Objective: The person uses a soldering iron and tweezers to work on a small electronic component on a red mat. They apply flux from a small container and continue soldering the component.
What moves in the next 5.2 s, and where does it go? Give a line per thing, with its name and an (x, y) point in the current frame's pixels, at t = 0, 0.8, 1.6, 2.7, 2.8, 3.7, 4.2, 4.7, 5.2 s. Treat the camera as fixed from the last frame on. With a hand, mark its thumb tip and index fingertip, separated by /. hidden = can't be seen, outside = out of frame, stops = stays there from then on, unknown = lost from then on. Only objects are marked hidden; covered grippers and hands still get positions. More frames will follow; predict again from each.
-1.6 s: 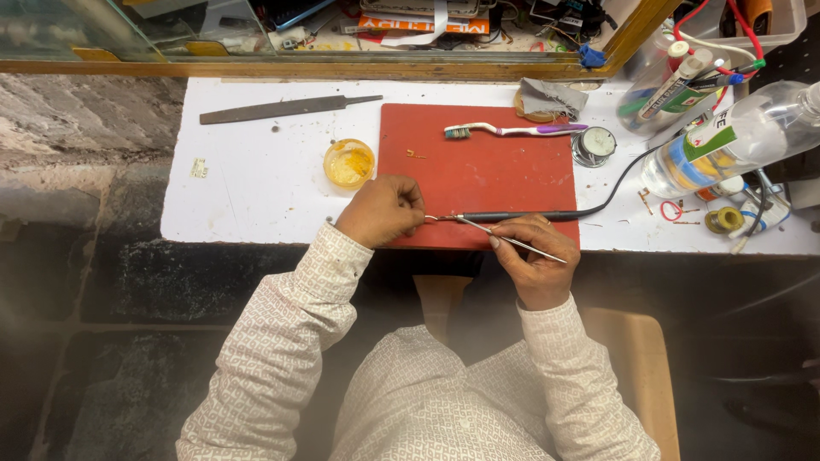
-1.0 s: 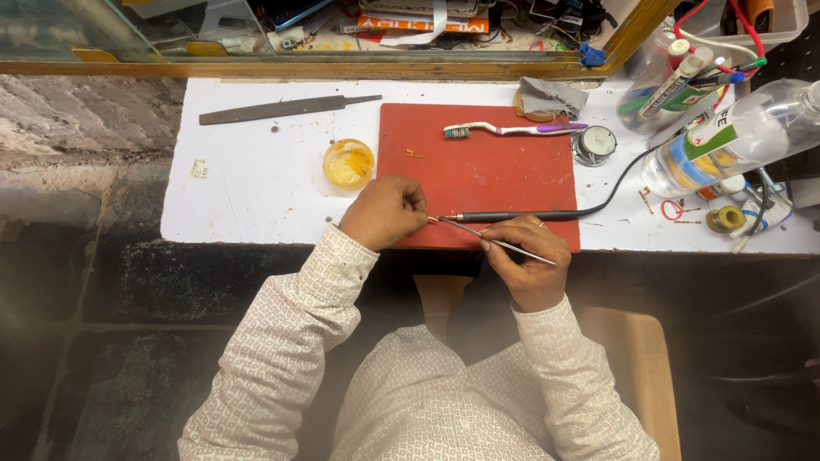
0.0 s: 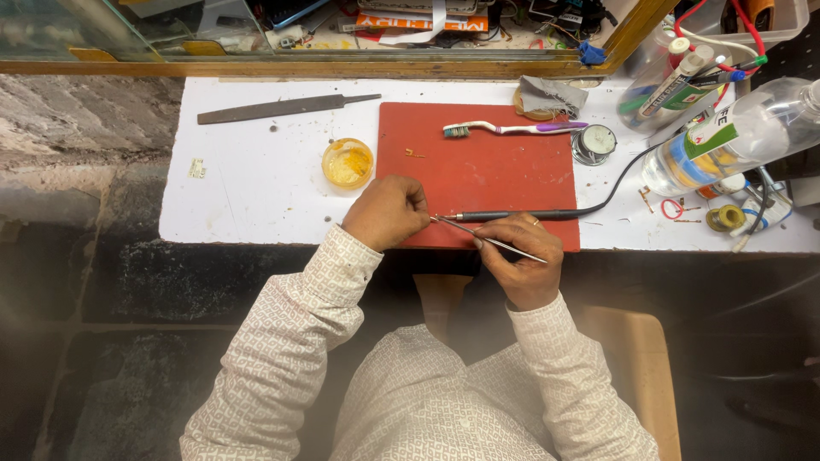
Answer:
straight steel tweezers: (493, 241) (493, 241) (493, 240) (497, 240) (500, 240) (497, 239) (496, 242) (525, 237) (494, 261)
curved-tip tweezers: (433, 218) (431, 216) (430, 213) (432, 213) (433, 213) (426, 206) (425, 210) (423, 208) (386, 220)
left hand: (424, 217)/(419, 217) (421, 215)/(415, 216) (422, 210)/(415, 212) (423, 212)/(416, 213) (423, 212)/(417, 213) (419, 209)/(414, 211) (418, 213)/(411, 214) (414, 213)/(410, 216) (385, 222)/(384, 221)
right hand: (480, 239)/(480, 230) (480, 239)/(481, 231) (481, 238)/(481, 230) (483, 237)/(482, 227) (483, 236)/(481, 226) (484, 236)/(484, 227) (485, 241)/(484, 233) (508, 236)/(512, 227) (478, 260)/(478, 251)

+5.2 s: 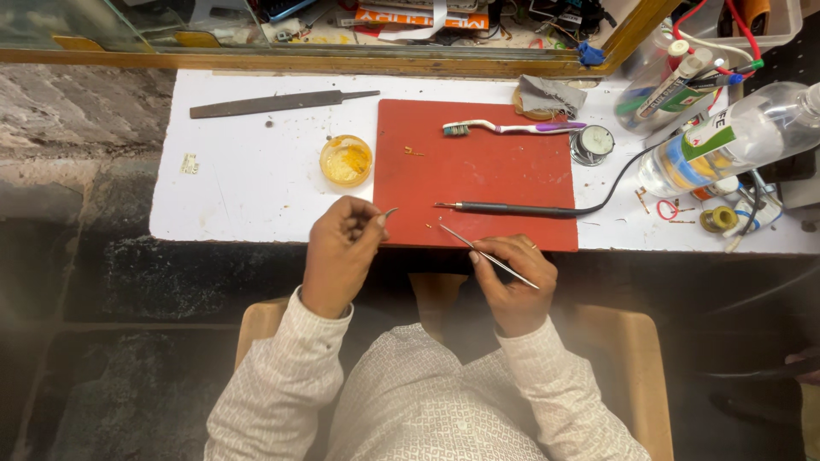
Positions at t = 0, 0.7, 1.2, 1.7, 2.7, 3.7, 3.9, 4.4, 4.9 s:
straight steel tweezers: (491, 257) (428, 301) (444, 270) (441, 295) (504, 261) (576, 222) (546, 194) (420, 128) (432, 143)
curved-tip tweezers: (383, 215) (329, 229) (332, 229) (325, 231) (321, 253) (361, 214) (364, 205) (352, 201) (353, 204)
tiny gold electronic component: (411, 151) (411, 151) (411, 151) (411, 151) (411, 151) (411, 151) (411, 151) (408, 152) (429, 160)
left hand: (382, 217)/(381, 217) (334, 235)/(331, 231) (339, 234)/(337, 232) (336, 235)/(334, 235) (355, 240)/(352, 241) (387, 214)/(384, 205) (390, 206)/(386, 200) stops
right hand: (475, 256)/(475, 247) (422, 296)/(420, 288) (430, 270)/(429, 255) (428, 292)/(420, 286) (483, 261)/(474, 250) (534, 216)/(531, 210) (511, 202)/(512, 196) (419, 159)/(426, 152) (438, 167)/(444, 162)

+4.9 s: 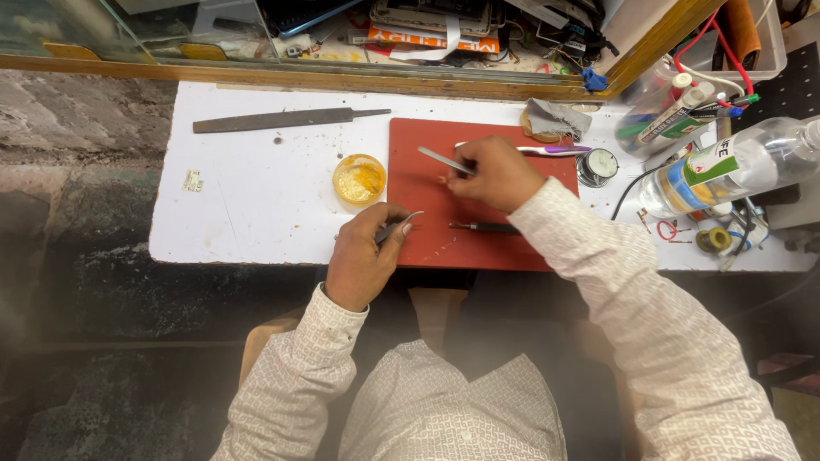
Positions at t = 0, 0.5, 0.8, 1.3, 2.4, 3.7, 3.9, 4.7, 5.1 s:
straight steel tweezers: (446, 161) (497, 188) (459, 180) (513, 160) (599, 203) (493, 192) (528, 203) (527, 187) (527, 186)
curved-tip tweezers: (388, 230) (416, 215) (435, 182) (413, 166) (382, 179) stops
small round yellow flux container: (359, 181) (359, 181) (359, 181) (359, 181) (359, 181) (351, 171) (324, 164) (314, 160) (314, 160)
tiny gold electronic component: (443, 179) (482, 207) (455, 197) stops
left hand: (405, 224)/(402, 218) (423, 213)/(419, 205) (424, 187)/(424, 178) (400, 175)/(399, 163) (449, 193)/(442, 189) (366, 198)/(332, 141) (343, 187)/(301, 134) (449, 193)/(435, 192) (450, 194)/(434, 194)
right hand: (452, 185)/(457, 180) (493, 216)/(487, 206) (466, 202)/(464, 191) (519, 176)/(517, 166) (582, 200)/(582, 195) (479, 197)/(477, 182) (521, 205)/(521, 192) (513, 192)/(510, 184) (512, 191)/(509, 183)

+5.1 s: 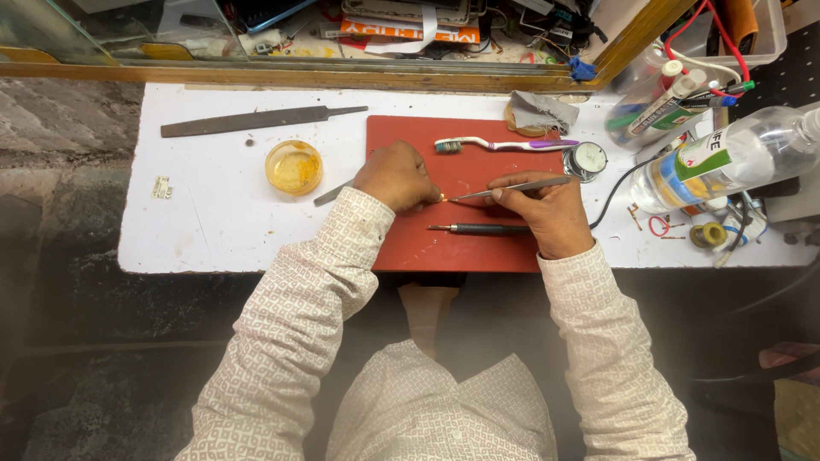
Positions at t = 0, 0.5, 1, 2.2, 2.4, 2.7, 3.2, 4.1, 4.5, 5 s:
black soldering iron: (500, 229) (500, 229) (500, 229) (500, 229) (500, 229) (500, 229) (500, 229) (507, 229) (522, 235) (516, 157)
straight steel tweezers: (515, 188) (512, 184) (501, 168) (538, 146) (523, 149) (488, 164) (508, 181) stops
left hand: (435, 198)/(419, 199) (435, 199)/(419, 198) (435, 198)/(418, 198) (437, 194)/(421, 195) (437, 193)/(422, 194) (433, 193)/(419, 195) (432, 193)/(418, 195) (454, 279)/(453, 274) (539, 249)/(544, 239) (542, 174)/(551, 145)
right hand: (498, 195)/(495, 186) (496, 190)/(493, 184) (494, 171)/(488, 177) (527, 152)/(536, 156) (523, 157)/(529, 157) (512, 180)/(524, 173) (809, 319)/(792, 318) (528, 234)/(530, 219) (551, 254)/(559, 230) (611, 160)/(657, 124)

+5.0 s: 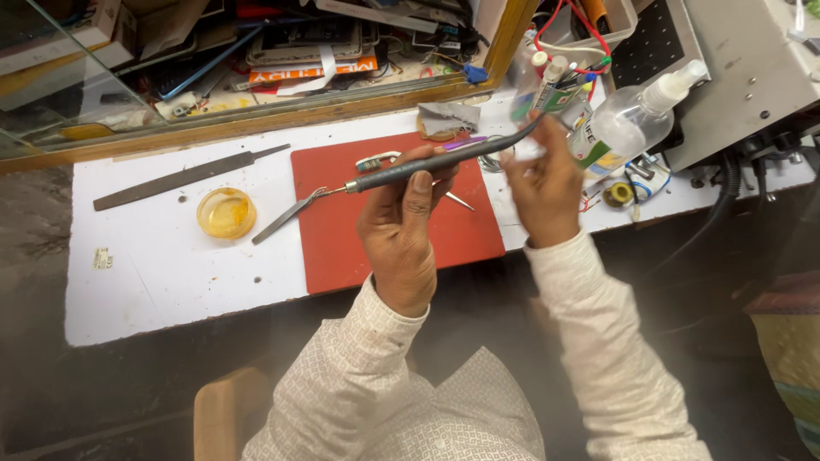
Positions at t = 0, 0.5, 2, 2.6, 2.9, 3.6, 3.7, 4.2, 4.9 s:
black soldering iron: (423, 166) (624, 60) (450, 260) (442, 256) stops
left hand: (423, 179)/(429, 152) (581, 87)/(604, 65) (363, 218)/(363, 214) (364, 222)/(364, 218) stops
right hand: (510, 154)/(540, 115) (815, 48)/outside (419, 245)/(423, 236) (408, 241)/(413, 231) stops

